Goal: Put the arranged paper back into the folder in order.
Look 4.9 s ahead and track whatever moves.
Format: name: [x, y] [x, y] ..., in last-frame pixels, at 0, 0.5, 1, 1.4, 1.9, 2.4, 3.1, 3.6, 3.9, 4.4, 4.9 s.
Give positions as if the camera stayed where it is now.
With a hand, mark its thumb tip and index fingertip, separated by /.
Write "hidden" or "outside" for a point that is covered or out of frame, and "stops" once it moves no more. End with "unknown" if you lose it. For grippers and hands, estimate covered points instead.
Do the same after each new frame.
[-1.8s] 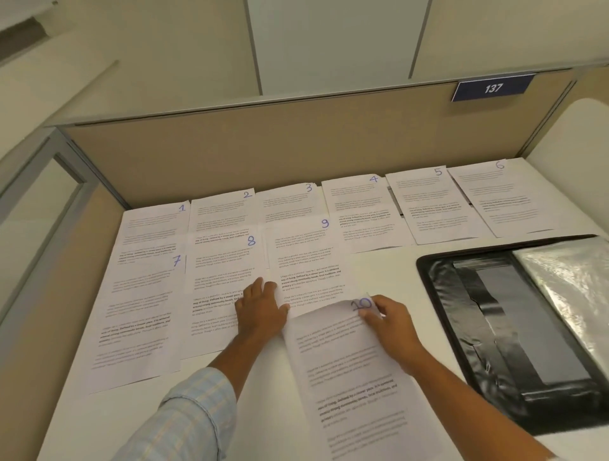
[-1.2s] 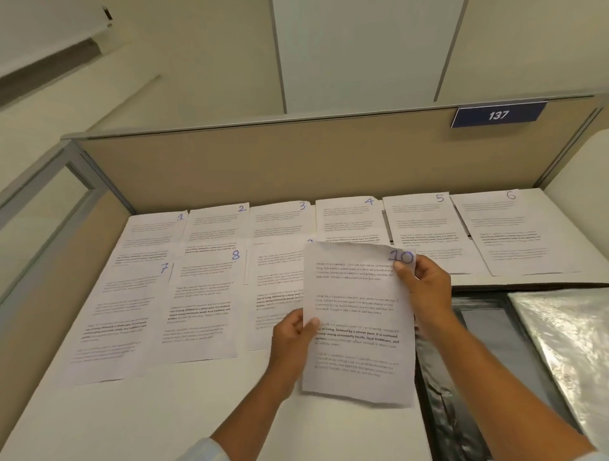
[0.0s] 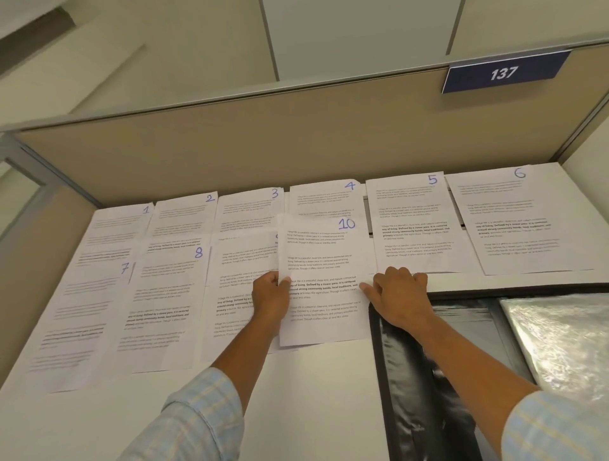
printed sheet numbered 10: [324, 279] [328, 282] [330, 281] [326, 260] stops
black zip folder with clear sleeves: [523, 375] [523, 375] [523, 375] [523, 375] [523, 375] [504, 390] [492, 391] [502, 399] [448, 380] [305, 377] [256, 378]
left hand: [287, 280]/[292, 279] [303, 280]/[283, 267] [314, 297]/[295, 276] [355, 348]/[335, 313] [397, 391]/[382, 357] [410, 378]/[380, 356] [393, 369]/[388, 363] [371, 374]/[368, 342] [300, 358]/[302, 326] [145, 360]/[152, 331] [108, 370]/[114, 342]
right hand: [365, 283]/[381, 297] [369, 286]/[383, 298] [370, 302]/[380, 293] [370, 353]/[391, 318] [425, 390]/[454, 356] [575, 394]/[598, 363] outside outside outside [430, 342]/[435, 356] [366, 332]/[376, 345]

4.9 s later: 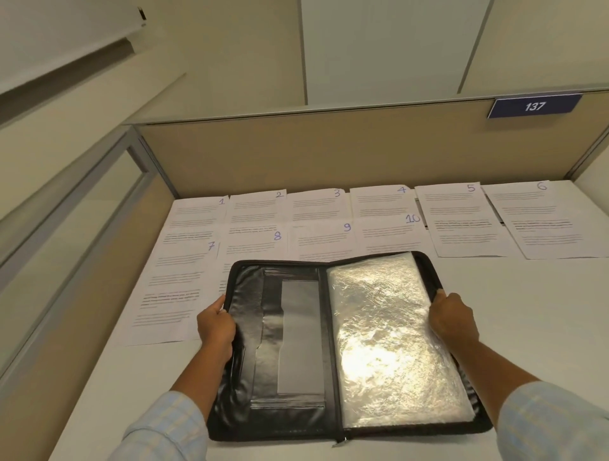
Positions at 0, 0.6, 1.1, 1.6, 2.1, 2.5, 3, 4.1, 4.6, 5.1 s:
printed sheet numbered 1: [195, 221] [195, 221] [195, 221] [195, 221] [195, 221] [195, 221] [198, 222] [160, 149] [238, 185] [325, 265]
left hand: [219, 320]/[219, 299] [265, 324]/[242, 311] [341, 348]/[321, 322] [290, 321]/[278, 297] [212, 257]/[207, 246] [200, 242]/[194, 231] [199, 241]/[196, 233] [202, 249]/[197, 249] [200, 224]/[210, 217] [288, 272]/[289, 266]
right hand: [444, 291]/[448, 306] [431, 315]/[446, 317] [401, 329]/[414, 301] [326, 311]/[341, 289] [238, 261]/[254, 241] [217, 218]/[226, 205] [219, 199]/[222, 192] [210, 133]/[209, 136] [297, 150]/[297, 152] [369, 227]/[369, 229]

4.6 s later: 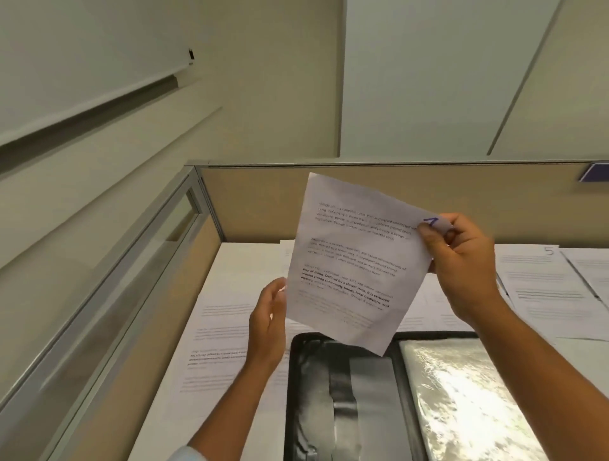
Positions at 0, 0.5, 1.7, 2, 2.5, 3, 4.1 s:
printed sheet numbered 1: [357, 264] [427, 354] [536, 277] [532, 254] [472, 247] [486, 241] [466, 290]
left hand: [285, 294]/[289, 281] [384, 359]/[383, 350] [437, 348]/[443, 349] [438, 352]/[442, 354] [443, 358]/[448, 359] [442, 355]/[447, 350] [441, 350]/[437, 347]
right hand: [424, 225]/[422, 227] [488, 312]/[483, 314] [571, 300]/[567, 295] [552, 281]/[557, 273] [501, 273]/[502, 265] [511, 270]/[514, 264] [508, 294]/[503, 284]

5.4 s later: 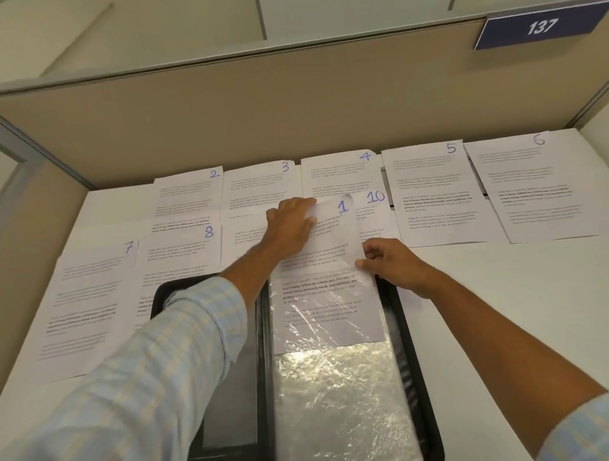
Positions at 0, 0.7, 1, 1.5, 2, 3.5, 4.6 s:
printed sheet numbered 1: [322, 276] [332, 328] [333, 358] [336, 373] [340, 371] [224, 380] [213, 362]
left hand: [311, 218]/[312, 203] [317, 251]/[322, 249] [325, 284]/[325, 274] [323, 281]/[322, 278] [338, 337]/[332, 345] [150, 378]/[147, 389] [129, 233]/[125, 224]
right hand: [357, 262]/[354, 258] [373, 266]/[373, 258] [372, 263]/[374, 256] [374, 270]/[374, 268] [372, 334]/[367, 339] [309, 409]/[326, 370] [159, 259]/[180, 227]

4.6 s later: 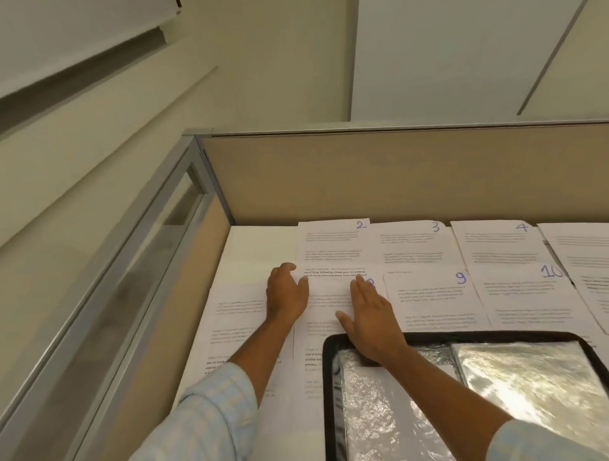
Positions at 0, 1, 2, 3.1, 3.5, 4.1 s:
printed sheet numbered 2: [333, 249] [333, 222] [410, 342] outside [556, 383] [555, 267]
left hand: [305, 276]/[294, 265] [305, 211]/[311, 217] [367, 341]/[373, 331] [544, 448]/[543, 436] [492, 367]/[498, 360] [509, 359]/[497, 346]
right hand: [339, 309]/[356, 277] [344, 315]/[355, 292] [498, 356]/[498, 332] outside outside outside

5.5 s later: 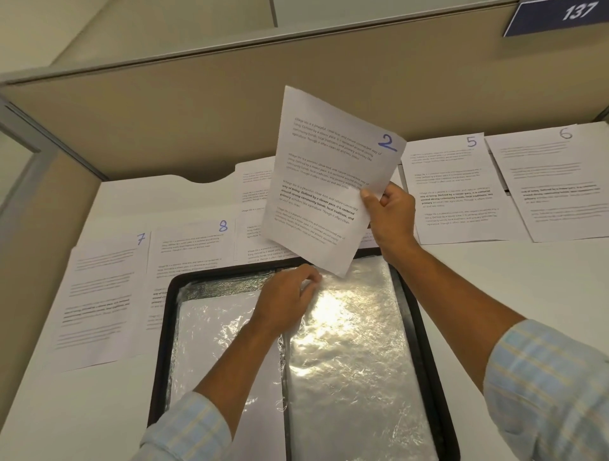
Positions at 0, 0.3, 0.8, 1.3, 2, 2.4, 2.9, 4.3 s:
printed sheet numbered 2: [329, 181] [333, 200] [328, 213] [321, 226] [339, 271] [335, 291] [346, 329] [336, 390]
left hand: [316, 282]/[318, 280] [309, 283]/[307, 276] [300, 277]/[306, 275] [323, 279]/[325, 273] [328, 227]/[317, 205] [326, 218]/[331, 218] [336, 249]/[341, 249] [382, 355]/[371, 355]
right hand: [365, 191]/[365, 184] [372, 195]/[371, 185] [368, 199]/[365, 191] [355, 209]/[353, 201] [360, 250]/[355, 244] [377, 258]/[376, 256] [387, 261]/[386, 252] [393, 355]/[371, 354]

